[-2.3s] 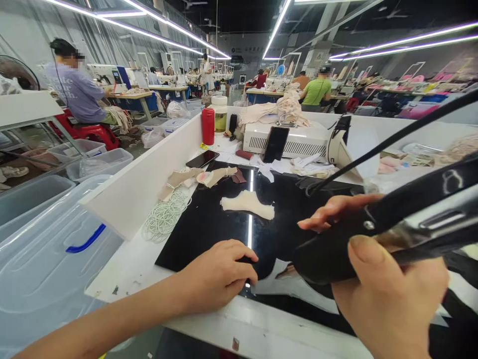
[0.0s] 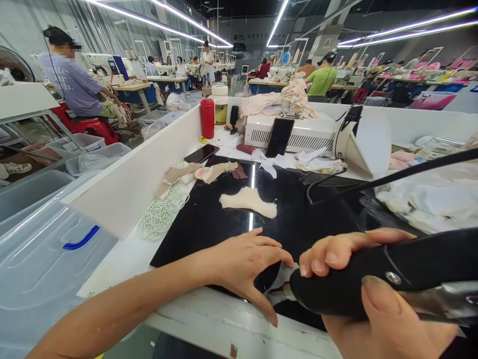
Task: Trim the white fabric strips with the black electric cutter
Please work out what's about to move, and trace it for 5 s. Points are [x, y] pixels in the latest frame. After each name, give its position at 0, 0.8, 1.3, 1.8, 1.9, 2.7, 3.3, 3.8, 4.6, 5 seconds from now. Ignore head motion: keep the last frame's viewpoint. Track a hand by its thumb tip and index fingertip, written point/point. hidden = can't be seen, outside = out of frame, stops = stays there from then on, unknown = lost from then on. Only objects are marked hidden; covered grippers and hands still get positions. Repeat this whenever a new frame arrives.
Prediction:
black electric cutter: [407, 281] [466, 248] [435, 211] [406, 218] [401, 218] [380, 259] [420, 264] [441, 257] [421, 271] [431, 249]
sheer white fabric piece: [284, 289] [264, 255] [258, 256] [260, 261] [262, 262] [267, 261] [279, 256] [284, 276] [283, 274] [286, 266]
left hand: [282, 335]/[296, 270] [246, 229]/[251, 237] [269, 298]/[274, 253] [269, 305]/[279, 256] [270, 305]/[282, 258] [268, 299]/[282, 259] [268, 268]/[271, 262] [275, 278]/[280, 275] [274, 290]/[281, 278] [273, 297]/[283, 282]
right hand: [358, 267]/[370, 239] [396, 224]/[424, 212] [347, 208]/[368, 199] [333, 211]/[355, 204] [335, 213]/[358, 204] [351, 250]/[366, 225] [380, 250]/[408, 231] [407, 238]/[444, 221] [375, 253]/[398, 234] [376, 232]/[409, 217]

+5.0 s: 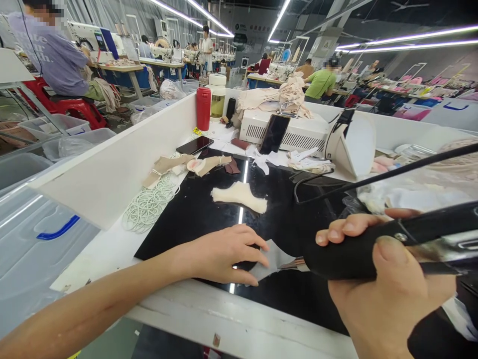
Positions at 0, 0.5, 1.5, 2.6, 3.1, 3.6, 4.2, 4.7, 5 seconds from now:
sheer white fabric piece: [272, 259] [272, 261] [276, 268] [276, 268] [265, 266] [263, 265] [261, 252] [267, 261] [268, 261]
left hand: [258, 288]/[268, 274] [260, 293]/[269, 274] [267, 299]/[278, 283] [265, 303]/[278, 285] [255, 253]/[262, 244] [256, 254]/[255, 258] [257, 242]/[257, 240] [262, 254]/[264, 254] [260, 260]/[260, 259]
right hand: [360, 228]/[389, 215] [349, 237]/[374, 224] [392, 252]/[429, 237] [411, 245]/[447, 237] [412, 241]/[442, 231] [402, 245]/[462, 232] [275, 251]/[278, 266] unknown

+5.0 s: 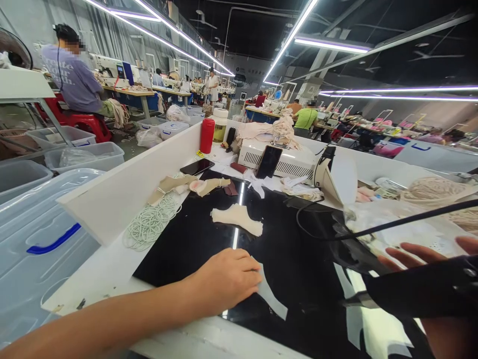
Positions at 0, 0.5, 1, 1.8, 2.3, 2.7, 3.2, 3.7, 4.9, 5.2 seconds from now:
black electric cutter: [429, 289] [369, 227] [351, 216] [394, 216] [443, 231] outside stops
sheer white fabric piece: [264, 287] [265, 288] [266, 289] [261, 279] [257, 277] [256, 277] [251, 277] [247, 245] [239, 213] [239, 215]
left hand: [257, 286]/[256, 285] [261, 287]/[257, 286] [261, 289]/[257, 285] [252, 268]/[256, 267] [237, 261]/[240, 262] [239, 262]/[246, 253] [245, 267]/[246, 264] [242, 236]/[238, 239] [231, 211]/[235, 208] [253, 236]/[255, 239]

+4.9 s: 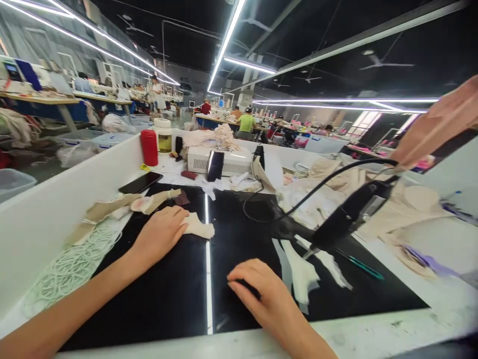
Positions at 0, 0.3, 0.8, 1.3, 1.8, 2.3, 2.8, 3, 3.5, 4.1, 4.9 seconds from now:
sheer white fabric piece: [285, 264] [286, 271] [272, 284] [249, 289] [231, 289] [231, 297] [226, 304] [228, 307] [225, 307] [221, 302] [217, 297]
left hand: [185, 223]/[189, 219] [208, 242]/[212, 244] [240, 286]/[245, 285] [236, 307]/[239, 294] [216, 271]/[218, 274] [214, 280]/[223, 281] [213, 287]/[225, 285] [211, 290]/[222, 295] [212, 297]/[214, 297] [215, 286]/[213, 292] [208, 279]/[209, 282]
right hand: [232, 278]/[228, 284] [296, 299]/[289, 295] [273, 315]/[255, 312] [270, 323]/[252, 320] [263, 319]/[248, 305] [262, 317]/[249, 309] [255, 315]/[246, 312] [254, 312]/[244, 297] [239, 300]/[233, 301] [244, 292]/[238, 298] [246, 299]/[242, 310]

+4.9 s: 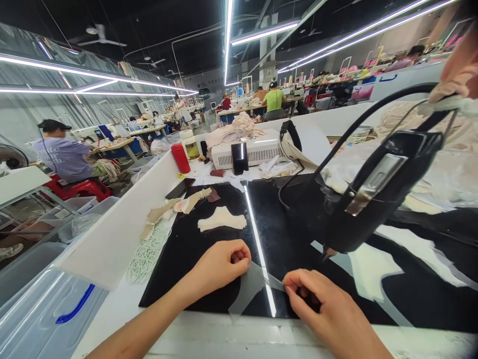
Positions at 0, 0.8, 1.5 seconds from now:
right hand: [290, 287]/[287, 298] [414, 261]/[407, 269] [370, 231]/[376, 222]

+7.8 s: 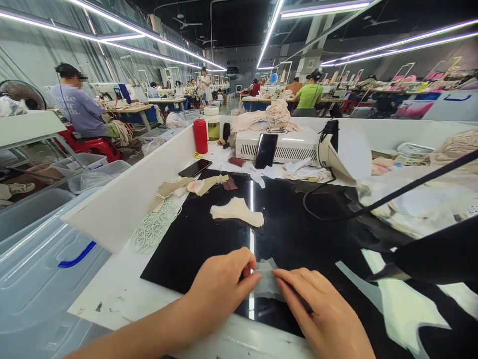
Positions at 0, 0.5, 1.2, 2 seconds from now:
left hand: [251, 276]/[249, 277] [253, 276]/[247, 285] [252, 276]/[247, 286] [266, 288]/[271, 292]

